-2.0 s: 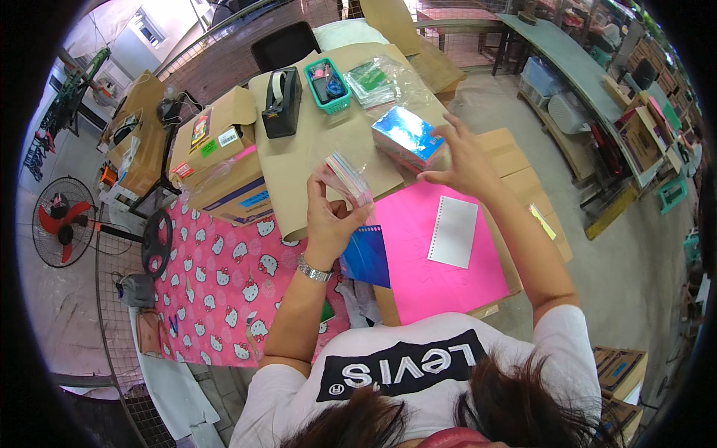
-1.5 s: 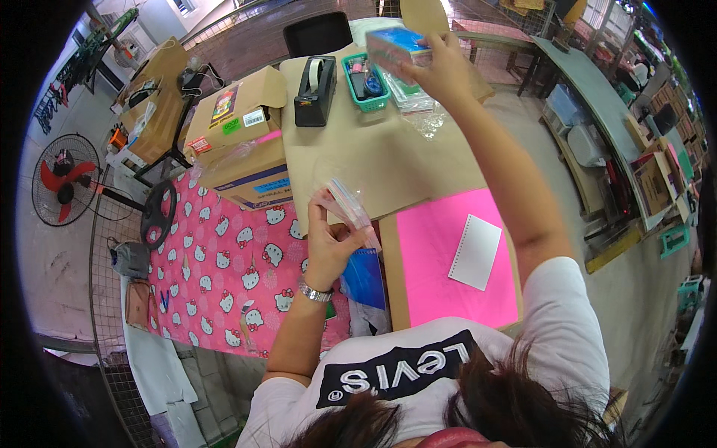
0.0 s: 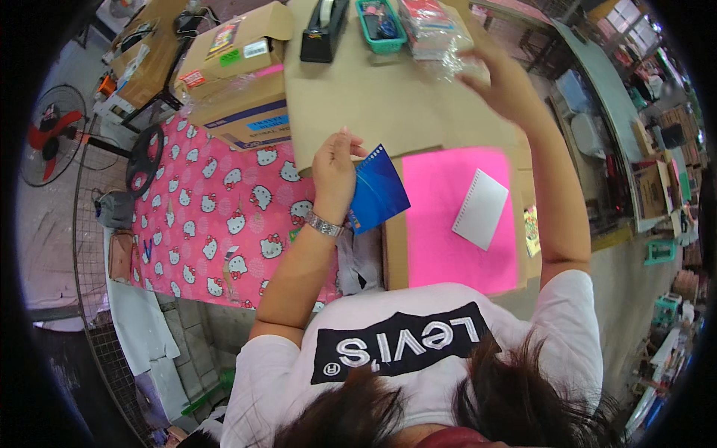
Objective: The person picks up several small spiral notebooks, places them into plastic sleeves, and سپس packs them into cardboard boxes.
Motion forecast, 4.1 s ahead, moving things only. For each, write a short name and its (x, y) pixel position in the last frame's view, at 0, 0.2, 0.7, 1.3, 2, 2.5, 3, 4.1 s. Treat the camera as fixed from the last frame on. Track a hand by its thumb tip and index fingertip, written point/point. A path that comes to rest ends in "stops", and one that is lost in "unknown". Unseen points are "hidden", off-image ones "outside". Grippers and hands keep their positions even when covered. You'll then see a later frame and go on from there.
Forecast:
blue notebook cover: (376, 190) (397, 203) (427, 235) (447, 280) (447, 280) (444, 281) (482, 217) (477, 215)
blue notebook cover with white back: (481, 209) (481, 209) (491, 212) (418, 262) (295, 240) (308, 247) (311, 262) (311, 262)
large brown paper sheet: (387, 99) (387, 99) (387, 99) (387, 99) (387, 99) (387, 99) (387, 99) (379, 82)
left hand: (343, 130)/(360, 147) (370, 142)/(380, 159) (430, 189)/(418, 186) (384, 236)/(407, 220) (290, 247)/(289, 250) (307, 253)/(283, 251) (403, 214)/(396, 188) (431, 121)/(429, 117)
right hand: (463, 84)/(463, 57) (488, 207)/(498, 169) (502, 214)/(518, 190) (465, 251)/(456, 250) (413, 417)/(408, 440) (460, 273)/(470, 237) (489, 220)/(511, 196) (453, 160)/(480, 146)

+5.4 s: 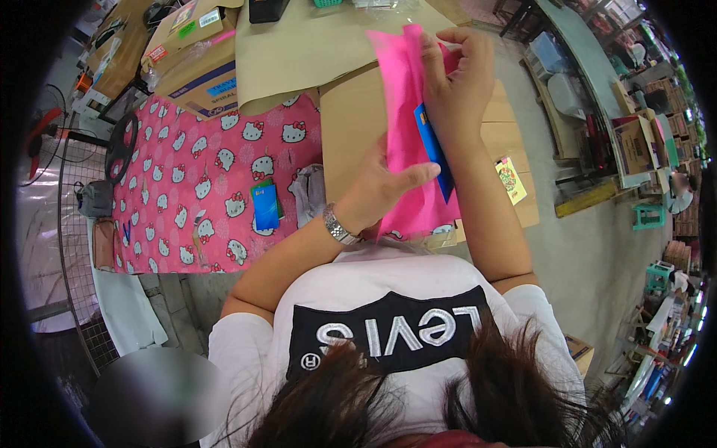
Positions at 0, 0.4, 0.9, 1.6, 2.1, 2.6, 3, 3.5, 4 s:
blue notebook cover: (434, 153) (369, 107) (128, 242) (167, 191) (178, 212) (184, 208) (190, 196) (195, 214) (190, 242)
pink paper sheets: (412, 140) (284, 116) (140, 245) (175, 199) (188, 217) (192, 208) (193, 198) (194, 216) (186, 248)
cardboard box of notebooks: (392, 155) (397, 158) (402, 143) (406, 154) (429, 177) (429, 168) (413, 142) stops
clear plastic sleeves: hidden hidden hidden (416, 170) (416, 170) (416, 170) (416, 170) (405, 155) (403, 156)
left hand: (435, 161)/(424, 124) (328, 157)/(312, 128) (140, 272)/(141, 253) (167, 214)/(169, 203) (180, 230)/(182, 216) (180, 224)/(190, 204) (183, 213)/(190, 197) (188, 229)/(193, 217) (186, 260)/(188, 250)
right hand: (430, 35)/(445, 40) (436, 91)/(427, 88) (428, 195)/(412, 171) (479, 175)/(472, 182) (435, 218)/(426, 185) (442, 169)/(437, 138) (444, 62)/(440, 29) (425, 101)/(426, 96) (406, 88)/(407, 82)

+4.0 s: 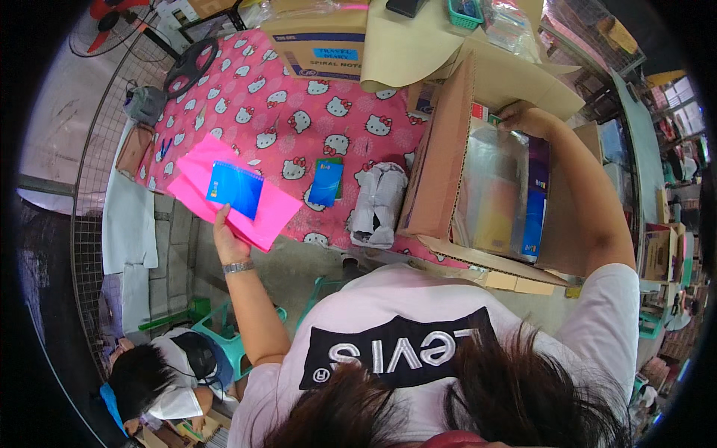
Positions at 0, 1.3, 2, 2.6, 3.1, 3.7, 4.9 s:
blue notebook cover: (235, 188) (280, 176) stops
pink paper sheets: (233, 192) (295, 152) stops
green notebook: (493, 119) (493, 119) hidden hidden hidden hidden (521, 124)
left hand: (227, 204)/(231, 195) (280, 83)/(261, 73) (483, 131)/(488, 129) (520, 136)/(510, 137) (529, 142)/(516, 140) (523, 143)/(516, 145) (499, 112)/(491, 112)
right hand: (500, 128)/(500, 122) (520, 133)/(517, 125) (518, 161)/(515, 145) (530, 165)/(529, 148) (533, 170)/(533, 154) (530, 170)/(533, 167) (523, 130)/(518, 128)

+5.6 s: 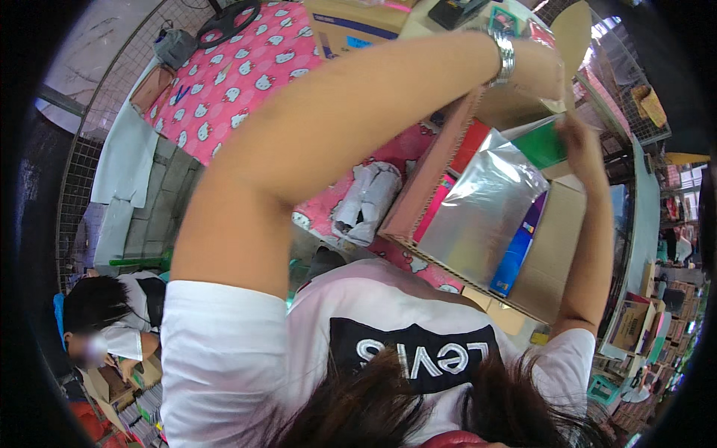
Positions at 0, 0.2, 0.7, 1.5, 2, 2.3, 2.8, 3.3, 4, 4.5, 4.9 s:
blue notebook cover with white back: hidden (328, 166) (328, 166) (309, 144) (298, 158) (285, 156) (299, 163) (286, 159) (322, 178) (455, 381) outside
green notebook: (539, 143) (558, 97) (249, 136) (260, 169) (256, 181) (268, 167) (275, 171) (260, 168) (298, 175) (451, 391) (479, 446)
green notebook cover: hidden hidden (310, 145) (310, 145) (310, 145) (310, 145) (310, 145) (324, 155) (343, 223) (379, 334) hidden
left hand: (549, 110)/(545, 98) (575, 122)/(598, 59) (242, 128)/(253, 120) (256, 162)/(265, 159) (250, 174)/(260, 169) (266, 159)/(276, 157) (274, 162)/(282, 162) (260, 159)/(266, 156) (295, 176)/(310, 164) (462, 389)/(471, 383) (484, 447)/outside
right hand: (561, 128)/(560, 114) (608, 68)/(605, 55) (350, 110)/(359, 110) (317, 141)/(327, 134) (297, 165)/(309, 156) (279, 156)/(288, 161) (299, 152)/(311, 163) (336, 176)/(351, 171) (304, 200)/(310, 191) (450, 402)/(448, 392) outside

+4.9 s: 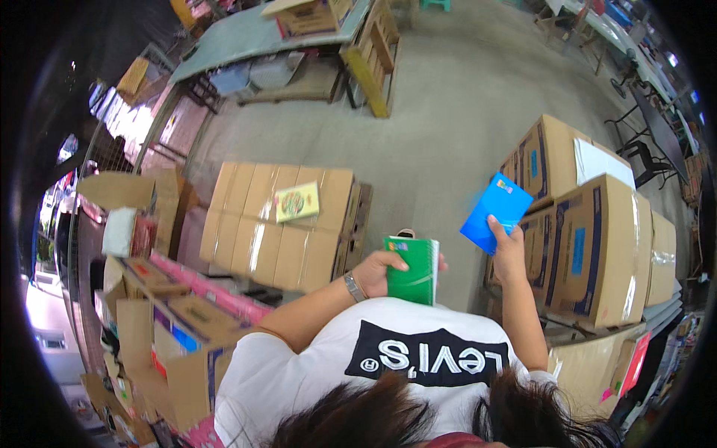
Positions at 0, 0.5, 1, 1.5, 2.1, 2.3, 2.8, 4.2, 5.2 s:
blue notebook cover with white back: (496, 213) (546, 171) (523, 41) (545, 37) outside outside outside outside outside
green notebook: (411, 270) (484, 87) (488, 16) outside outside outside outside outside outside
left hand: (408, 266)/(435, 253) (484, 74)/(496, 78) (488, 9)/(490, 11) outside outside outside outside outside outside
right hand: (492, 216)/(488, 216) (547, 150)/(545, 155) (522, 33)/(524, 37) (542, 26)/(549, 23) outside outside outside outside outside

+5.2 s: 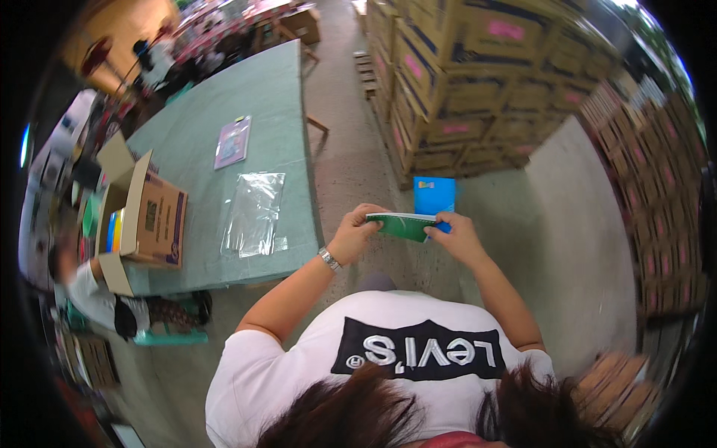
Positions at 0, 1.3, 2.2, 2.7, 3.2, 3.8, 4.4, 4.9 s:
blue notebook cover with white back: (434, 202) (283, 53) outside outside outside outside outside outside
green notebook: (401, 226) (281, 69) outside outside outside outside outside outside
left hand: (380, 224)/(386, 215) (275, 83)/(272, 78) outside outside outside outside outside outside
right hand: (431, 229)/(438, 226) (293, 57)/(293, 58) outside outside outside outside outside outside

